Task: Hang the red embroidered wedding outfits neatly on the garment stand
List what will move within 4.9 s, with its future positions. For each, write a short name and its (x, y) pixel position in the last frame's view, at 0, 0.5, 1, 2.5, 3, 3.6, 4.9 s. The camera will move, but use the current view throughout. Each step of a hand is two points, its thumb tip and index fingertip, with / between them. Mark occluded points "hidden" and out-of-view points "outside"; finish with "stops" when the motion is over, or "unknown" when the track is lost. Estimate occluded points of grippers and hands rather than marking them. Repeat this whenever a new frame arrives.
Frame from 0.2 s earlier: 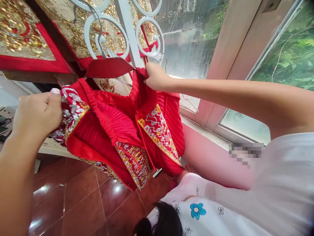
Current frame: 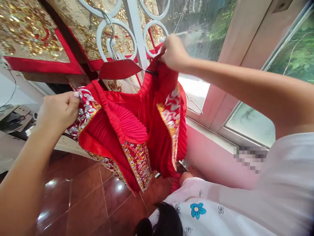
red embroidered skirt: (135, 128) (141, 125) (142, 128) (133, 137) (136, 129) (134, 129) (132, 124)
left hand: (77, 98)/(70, 107) (82, 99)/(75, 109) (94, 93)/(82, 85) (98, 88)/(98, 94) (102, 82)/(101, 92) (130, 115)/(135, 109) (149, 134)/(129, 129)
right hand: (162, 59)/(162, 55) (152, 54)/(152, 50) (154, 74)/(155, 73) (154, 82)/(149, 70) (147, 63)/(143, 63) (152, 92)/(148, 90) (160, 127)/(155, 119)

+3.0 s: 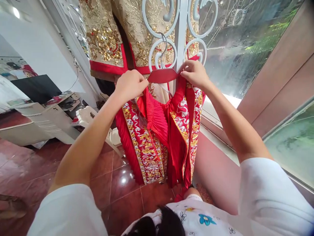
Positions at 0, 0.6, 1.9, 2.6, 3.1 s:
red embroidered skirt: (159, 128) (159, 127) (157, 123) (160, 126) (153, 124)
left hand: (146, 84)/(143, 92) (159, 114)/(163, 110) (170, 135)/(154, 126) (134, 120)/(131, 112) (116, 100)/(115, 107)
right hand: (183, 72)/(179, 72) (182, 98)/(178, 95) (181, 131)/(177, 123) (170, 128)/(170, 119) (170, 99)/(168, 103)

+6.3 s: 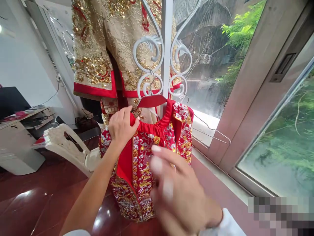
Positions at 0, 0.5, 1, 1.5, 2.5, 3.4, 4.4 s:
red embroidered skirt: (145, 151) (147, 156) (150, 151) (151, 145) (151, 144) (150, 145) (148, 146)
left hand: (137, 118)/(131, 107) (157, 145)/(150, 137) (136, 163)/(129, 153) (149, 179)/(149, 176) unknown
right hand: (172, 178)/(158, 155) (157, 138)/(158, 136) (156, 153)/(158, 155) (155, 169)/(157, 172) (158, 172)/(160, 176) (154, 159)/(153, 163) (160, 149)/(163, 160)

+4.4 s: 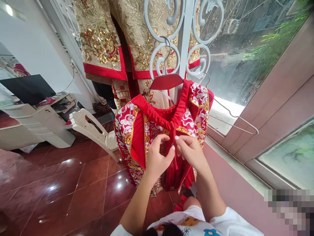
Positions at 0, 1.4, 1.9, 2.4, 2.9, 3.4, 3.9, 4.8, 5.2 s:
red embroidered skirt: (162, 131) (163, 130) (164, 131) (162, 134) (162, 135) (163, 137) stops
left hand: (172, 146)/(169, 137) (166, 138)/(161, 141) (173, 143)/(171, 138) (178, 143)/(176, 135) (167, 133)/(170, 133) (127, 125)/(130, 123) (99, 126)/(99, 121) (167, 114)/(167, 120) (149, 105)/(149, 103)
right hand: (176, 136)/(177, 147) (177, 141)/(180, 150) (181, 140)/(178, 143) (174, 139)/(173, 141) (173, 138)/(178, 142) (200, 125)/(196, 128) (223, 115)/(220, 115) (171, 113)/(173, 118) (194, 102)/(195, 106)

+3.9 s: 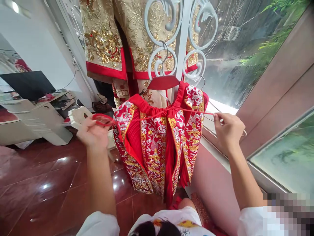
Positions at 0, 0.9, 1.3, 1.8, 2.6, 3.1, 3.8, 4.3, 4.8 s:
left hand: (97, 121)/(97, 116) (163, 113)/(163, 119) (146, 104)/(146, 102) (145, 91)/(147, 93) (166, 103)/(167, 103) (157, 106)/(154, 104) (139, 91)/(136, 91) (137, 93)/(135, 101) (134, 81)/(130, 90)
right hand: (215, 116)/(213, 116) (167, 111)/(168, 116) (188, 102)/(189, 106) (177, 116)/(174, 116) (170, 99)/(168, 102) (177, 101)/(177, 102) (182, 84)/(187, 91) (177, 85)/(187, 91) (195, 72)/(188, 82)

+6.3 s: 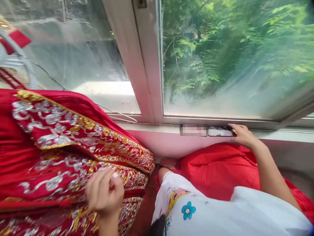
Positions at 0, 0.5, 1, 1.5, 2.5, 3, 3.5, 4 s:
black smartphone: (222, 132) (221, 132) (220, 132) (195, 129) (183, 128) (187, 129) (187, 129) (183, 129)
right hand: (231, 137)/(227, 126) (225, 136)/(216, 128) (224, 136)/(218, 131) (200, 135)/(198, 127) (183, 130)/(186, 121) (186, 129)/(191, 124) (183, 129)/(193, 122) (181, 129)/(190, 122)

